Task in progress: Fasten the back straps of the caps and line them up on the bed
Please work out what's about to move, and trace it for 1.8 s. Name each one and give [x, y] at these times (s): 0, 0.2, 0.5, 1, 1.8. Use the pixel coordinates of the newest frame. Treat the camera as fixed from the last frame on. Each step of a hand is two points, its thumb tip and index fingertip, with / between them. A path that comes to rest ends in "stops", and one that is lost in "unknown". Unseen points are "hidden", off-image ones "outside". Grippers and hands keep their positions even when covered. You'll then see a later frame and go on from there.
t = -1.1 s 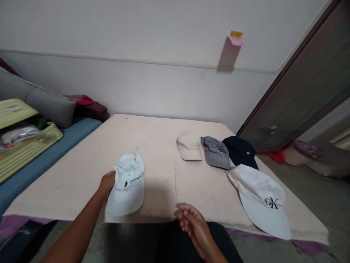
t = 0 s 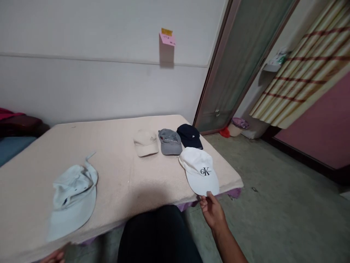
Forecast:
white cap with CK logo: [199, 169] [199, 170] [170, 185] [123, 201] [144, 248]
right hand: [205, 192]/[207, 193] [206, 193]/[209, 196] [194, 213]/[193, 211] [160, 213]/[159, 208] [155, 235]/[149, 232]

